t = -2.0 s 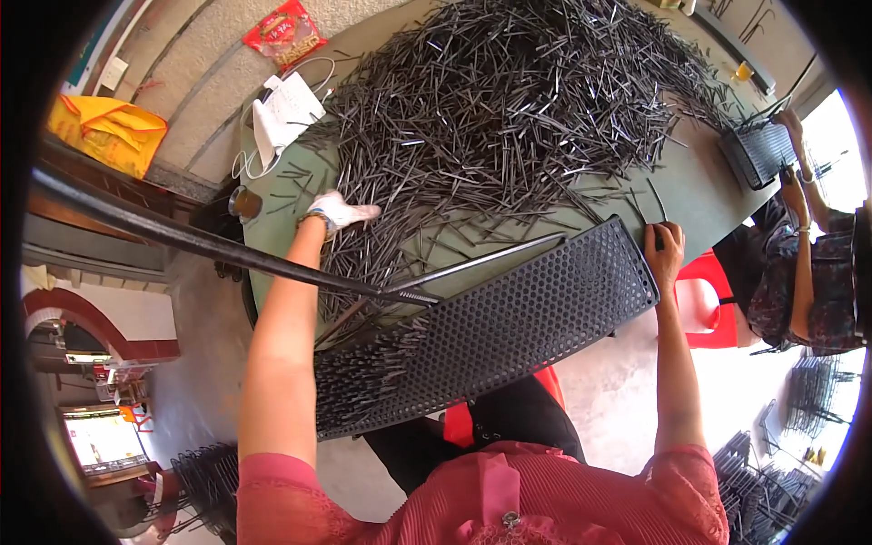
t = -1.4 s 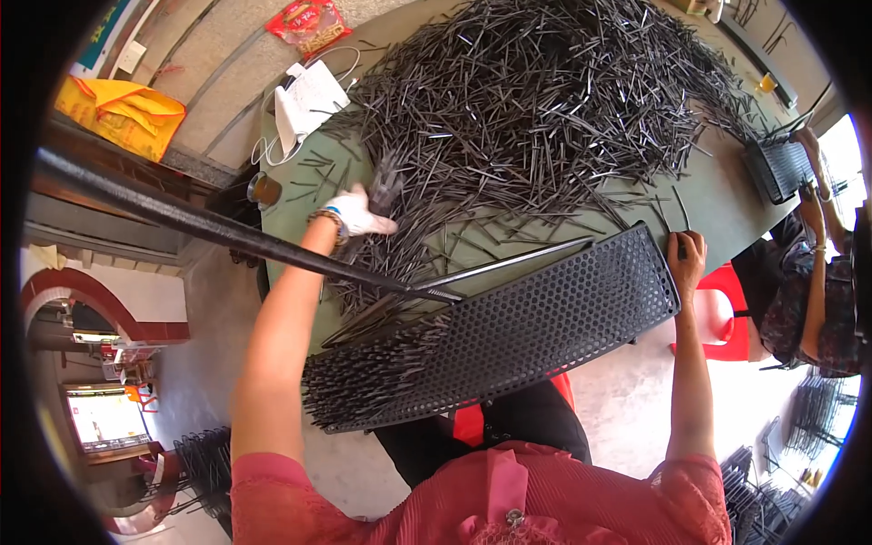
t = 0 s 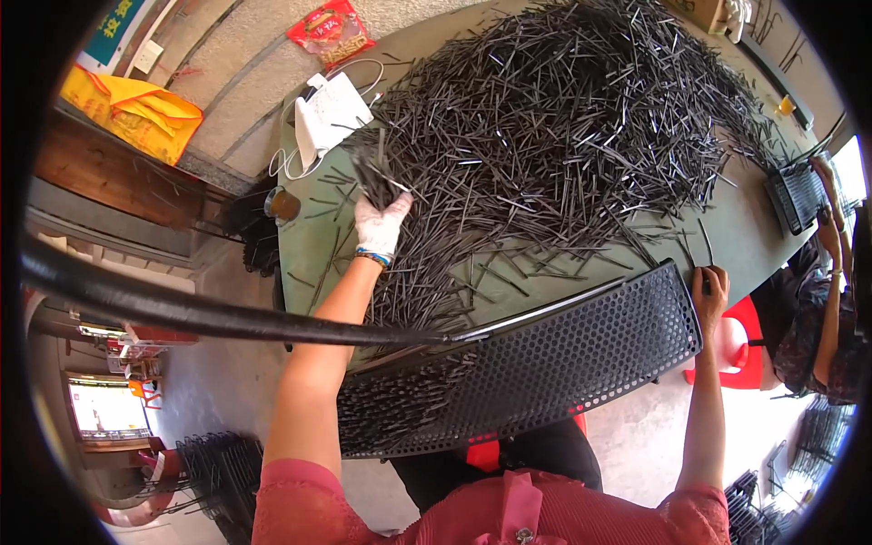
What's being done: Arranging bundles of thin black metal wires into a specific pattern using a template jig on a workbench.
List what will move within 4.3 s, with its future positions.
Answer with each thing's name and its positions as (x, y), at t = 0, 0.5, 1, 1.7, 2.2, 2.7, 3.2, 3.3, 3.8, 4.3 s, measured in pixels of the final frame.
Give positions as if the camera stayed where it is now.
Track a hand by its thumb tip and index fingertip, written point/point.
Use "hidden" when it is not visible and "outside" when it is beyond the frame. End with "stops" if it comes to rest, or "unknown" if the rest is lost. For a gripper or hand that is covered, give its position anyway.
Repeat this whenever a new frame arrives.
bundle of thin black metal wires: (377, 187) (361, 170) (410, 182) (353, 194) (265, 315) (283, 299) (317, 284) (302, 309) (371, 440) (499, 445)
left hand: (377, 187)/(383, 176) (406, 180)/(394, 171) (405, 203)/(398, 190) (384, 188)/(388, 190) (295, 320)/(293, 302) (308, 317)/(299, 279) (340, 306)/(331, 280) (319, 308)/(320, 298) (397, 468)/(406, 428) (516, 466)/(527, 446)
right hand: (700, 271)/(703, 270) (702, 272)/(705, 271) (701, 272)/(703, 271) (699, 261)/(703, 256) (446, 426)/(452, 376) (273, 339)/(261, 264) (290, 238)/(302, 230) (298, 212)/(318, 197) (361, 395)/(365, 387) (536, 402)/(529, 388)

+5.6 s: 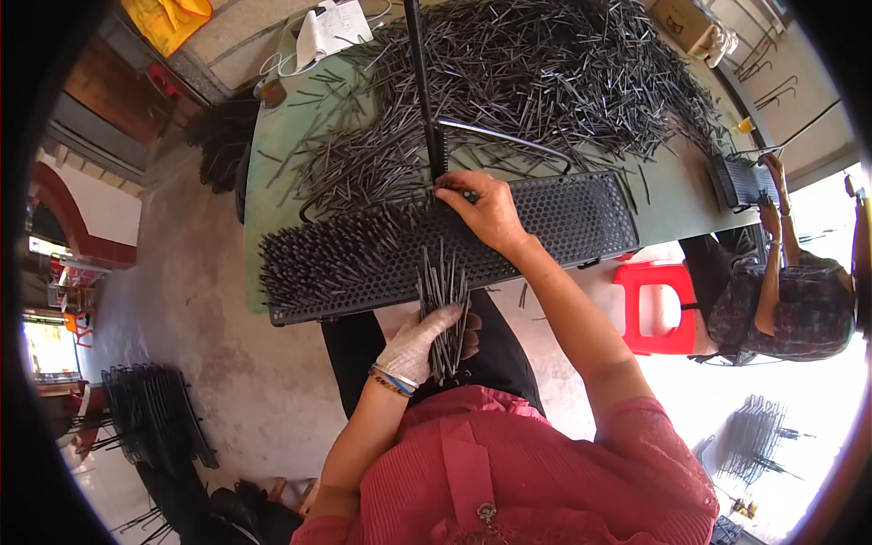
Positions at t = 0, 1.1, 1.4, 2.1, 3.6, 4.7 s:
bundle of thin black metal wires: (444, 311) (449, 313) (469, 307) (474, 305) (475, 296) (476, 293)
left hand: (454, 310)/(464, 311) (465, 321)/(474, 312) (485, 329)/(492, 311) (488, 310)/(490, 302) (482, 302)/(486, 294) (484, 302)/(488, 294)
right hand: (443, 193)/(444, 179) (452, 197)/(449, 179) (510, 220)/(500, 205) (629, 247)/(609, 245) (698, 270)/(654, 224) (617, 276)/(589, 271)

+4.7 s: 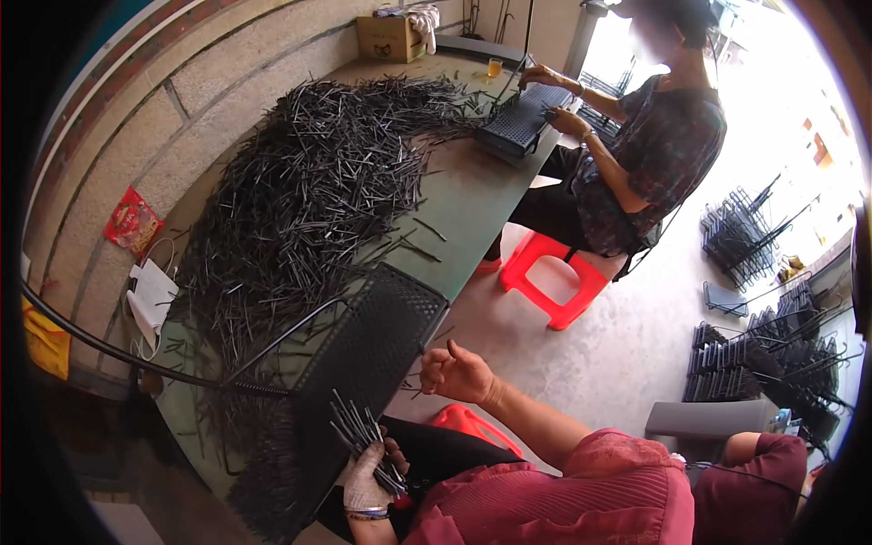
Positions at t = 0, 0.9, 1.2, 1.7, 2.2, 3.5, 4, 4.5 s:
bundle of thin black metal wires: (368, 440) (368, 443) (367, 443) (367, 442) (366, 438) (364, 441) (369, 455) (362, 458)
left hand: (376, 443)/(379, 431) (373, 442)/(379, 430) (374, 444)/(379, 432) (371, 443)/(378, 431) (372, 441)/(379, 430) (375, 441)/(382, 435) (390, 467)/(389, 453) (378, 461)/(377, 449)
right hand: (453, 337)/(424, 359) (486, 240)/(419, 234) (532, 208)/(465, 187) (482, 258)/(423, 257) (403, 280)/(411, 272) (419, 281)/(426, 270) (341, 411)/(342, 411) (318, 397)/(321, 402)

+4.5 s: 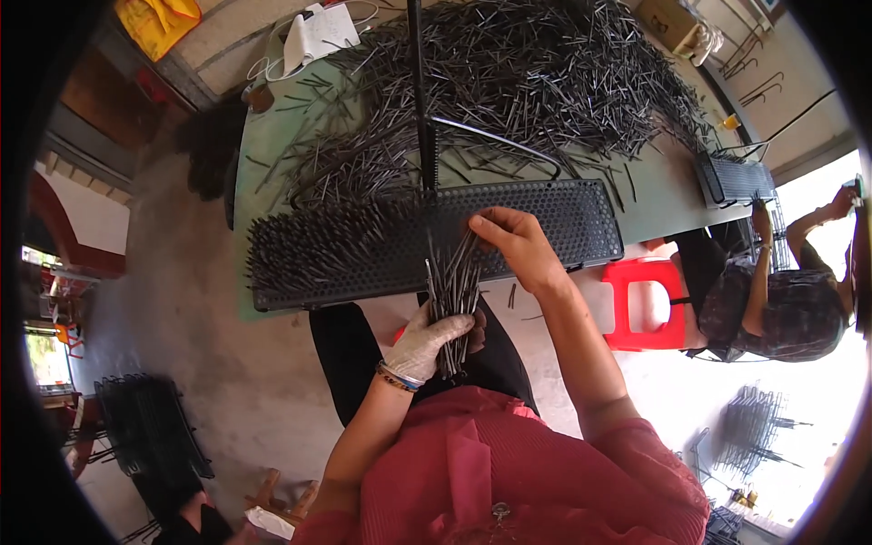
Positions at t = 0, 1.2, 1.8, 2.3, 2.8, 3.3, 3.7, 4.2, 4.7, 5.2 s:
bundle of thin black metal wires: (452, 307) (451, 317) (455, 319) (454, 316) (456, 314) (453, 319) (450, 325) (446, 321) (436, 318) (429, 319)
left hand: (468, 321)/(472, 310) (464, 314)/(472, 315) (468, 319)/(473, 314) (469, 324)/(468, 314) (468, 318)/(475, 315) (467, 325)/(468, 316) (467, 330)/(465, 312) (461, 331)/(462, 310) (454, 319)/(460, 308) (445, 322)/(451, 308)
right hand: (473, 221)/(465, 227) (456, 184)/(452, 173) (461, 186)/(464, 176) (463, 190)/(470, 179) (465, 183)/(472, 142) (462, 190)/(457, 175) (418, 266)/(428, 244) (443, 214)/(440, 175) (437, 185)/(439, 161) (430, 197)/(426, 185)

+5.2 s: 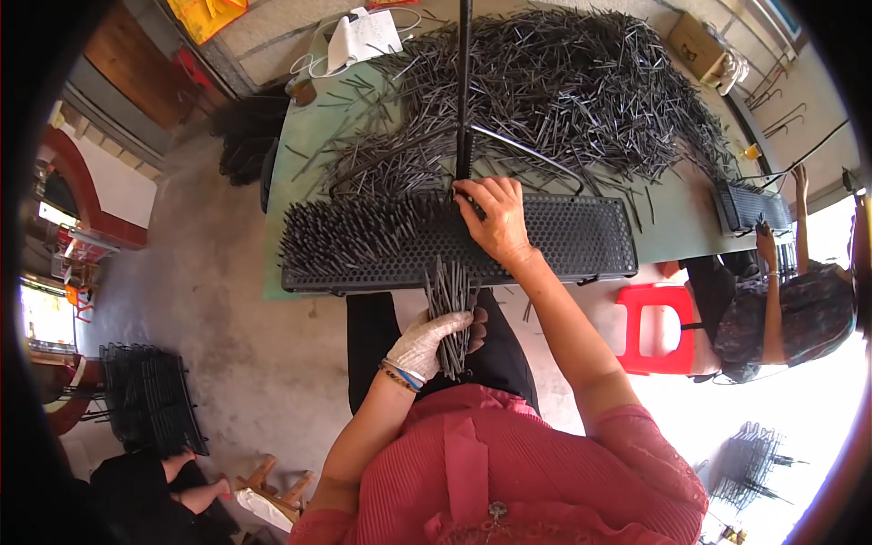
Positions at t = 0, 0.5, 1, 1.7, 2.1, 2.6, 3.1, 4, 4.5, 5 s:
left hand: (466, 317)/(472, 305) (459, 306)/(464, 297) (462, 310)/(468, 302) (457, 313)/(466, 312) (453, 303)/(463, 308) (457, 306)/(463, 313) (460, 309)/(465, 311) (467, 320)/(469, 316) (464, 314)/(467, 310) (473, 325)/(472, 318)
right hand: (463, 199)/(461, 187) (458, 266)/(463, 263) (469, 245)/(465, 254) (481, 184)/(486, 169) (476, 184)/(480, 170) (469, 191)/(474, 171) (465, 195)/(470, 173) (473, 195)/(473, 180) (479, 198)/(483, 186) (465, 252)/(462, 254)

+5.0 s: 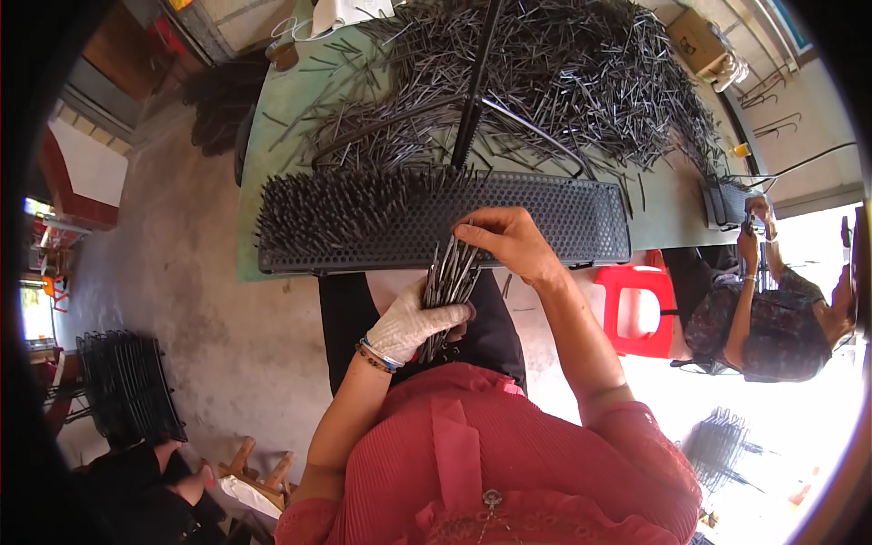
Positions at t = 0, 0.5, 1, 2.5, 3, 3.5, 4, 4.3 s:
bundle of thin black metal wires: (447, 293) (449, 296) (439, 293) (438, 299) (410, 304) (390, 295) (362, 276) (392, 271)
left hand: (468, 311)/(465, 303) (465, 314)/(463, 297) (458, 308)/(462, 295) (456, 312)/(460, 305) (427, 323)/(431, 309) (409, 304)/(409, 293) (390, 284)/(388, 288) (419, 289)/(419, 291)
right hand: (460, 232)/(455, 234) (481, 209)/(473, 215) (502, 157)/(503, 149) (483, 176)/(483, 165) (456, 237)/(447, 219) (458, 242)/(458, 232) (476, 248)/(477, 236) (477, 255)/(478, 243)

